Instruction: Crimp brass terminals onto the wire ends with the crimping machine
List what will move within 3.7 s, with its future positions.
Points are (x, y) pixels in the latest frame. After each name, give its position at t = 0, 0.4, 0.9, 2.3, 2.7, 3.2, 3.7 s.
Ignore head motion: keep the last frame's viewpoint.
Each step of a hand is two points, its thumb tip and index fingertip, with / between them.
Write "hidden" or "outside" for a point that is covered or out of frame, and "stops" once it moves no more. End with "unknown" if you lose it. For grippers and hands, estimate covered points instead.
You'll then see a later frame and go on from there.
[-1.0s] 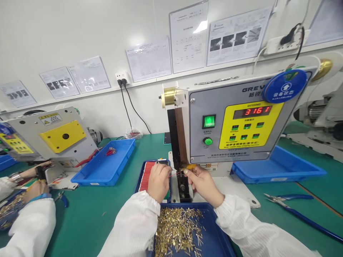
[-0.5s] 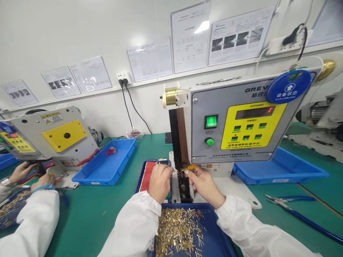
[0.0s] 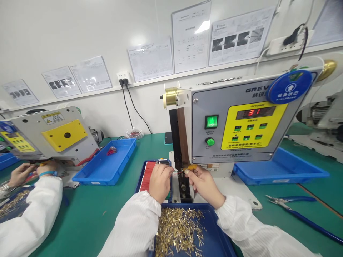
short green wire: (177, 171) (177, 171) (200, 178) hidden hidden hidden hidden
left hand: (169, 172)/(174, 171) (169, 172)/(175, 172) (168, 172)/(171, 170) (188, 186)/(190, 186) (189, 186)/(190, 188) (188, 185)/(187, 190) (188, 185)/(186, 190)
right hand: (186, 169)/(188, 175) (186, 170)/(189, 175) (206, 171)/(205, 175) (196, 186)/(192, 188) (197, 186)/(193, 189) (197, 187)/(193, 190) (198, 189)/(192, 187)

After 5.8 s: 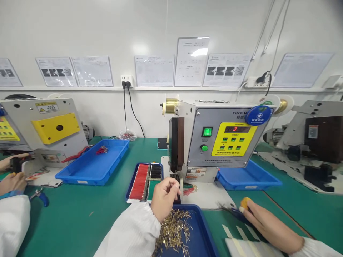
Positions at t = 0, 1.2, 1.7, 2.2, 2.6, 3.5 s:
blue-handled cutting pliers: hidden (194, 188) (197, 193) (200, 193) stops
small bunch of short wires: (176, 188) (180, 184) (181, 186) (184, 189) stops
left hand: (178, 183)/(179, 188) (180, 180)/(177, 184) (178, 180)/(178, 184) (183, 186)/(183, 189) (185, 188)/(184, 192) (186, 190)/(186, 194)

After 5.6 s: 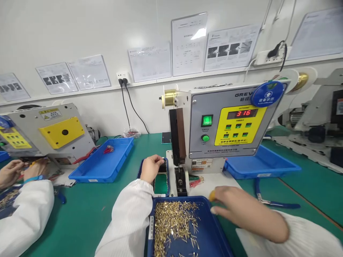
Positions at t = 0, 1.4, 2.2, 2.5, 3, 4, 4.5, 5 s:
short black wire: hidden hidden hidden hidden hidden (161, 166) (172, 164) (175, 166)
left hand: (162, 161)/(163, 163) (146, 169)/(148, 170) (160, 174)/(162, 176) (160, 173)/(162, 175) (160, 172)/(162, 174) (160, 166)/(161, 169) (169, 166)/(172, 166) (170, 167)/(174, 166)
right hand: (209, 210)/(208, 208) (191, 200)/(193, 203) (185, 173)/(186, 172) (185, 172)/(187, 171) (183, 168)/(184, 170) (184, 165)/(185, 168) stops

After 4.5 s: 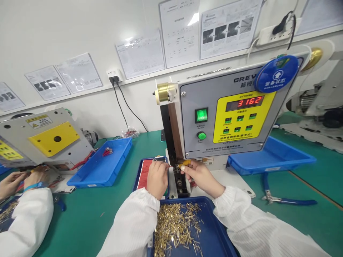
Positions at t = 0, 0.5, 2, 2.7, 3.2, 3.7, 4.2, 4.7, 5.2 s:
short black wire: (169, 166) (173, 167) (175, 168) (175, 168) (174, 168) (195, 169) (195, 174) hidden hidden
small bunch of black wires: hidden hidden hidden hidden hidden (169, 167) (170, 168) (169, 172) (195, 185)
left hand: (166, 167)/(169, 168) (167, 169)/(171, 168) (169, 170)/(173, 167) (168, 169)/(171, 170) (168, 170)/(171, 170) (168, 169)/(171, 169) (169, 169)/(171, 169) (165, 172)/(171, 176) (202, 193)/(206, 192)
right hand: (181, 166)/(183, 170) (181, 165)/(183, 170) (181, 166)/(183, 170) (181, 166)/(183, 171) (181, 166)/(183, 171) (201, 166)/(200, 169) (205, 172)/(202, 173) (197, 177)/(199, 184) (198, 181)/(200, 189)

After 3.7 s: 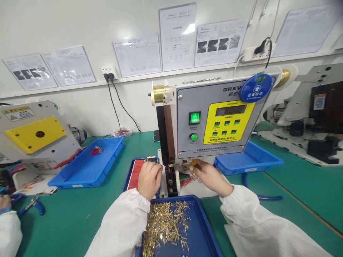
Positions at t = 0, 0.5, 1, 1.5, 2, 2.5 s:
small bunch of black wires: (161, 167) (162, 168) (162, 171) (186, 183) (189, 184) (190, 184)
left hand: (161, 169)/(163, 169) (161, 169)/(163, 169) (158, 172)/(164, 175) (193, 189)/(196, 188) (196, 190)/(198, 189) (197, 188)/(200, 189)
right hand: (191, 166)/(190, 169) (195, 172)/(192, 173) (188, 176)/(189, 183) (188, 180)/(190, 187) stops

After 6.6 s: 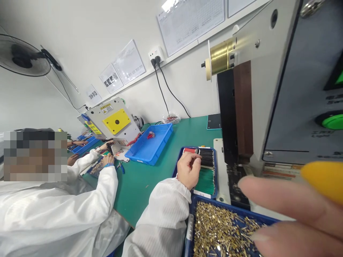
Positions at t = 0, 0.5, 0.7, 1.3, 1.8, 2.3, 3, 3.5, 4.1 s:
small bunch of black wires: hidden (197, 155) (199, 154) (201, 156) (207, 150) hidden hidden hidden hidden

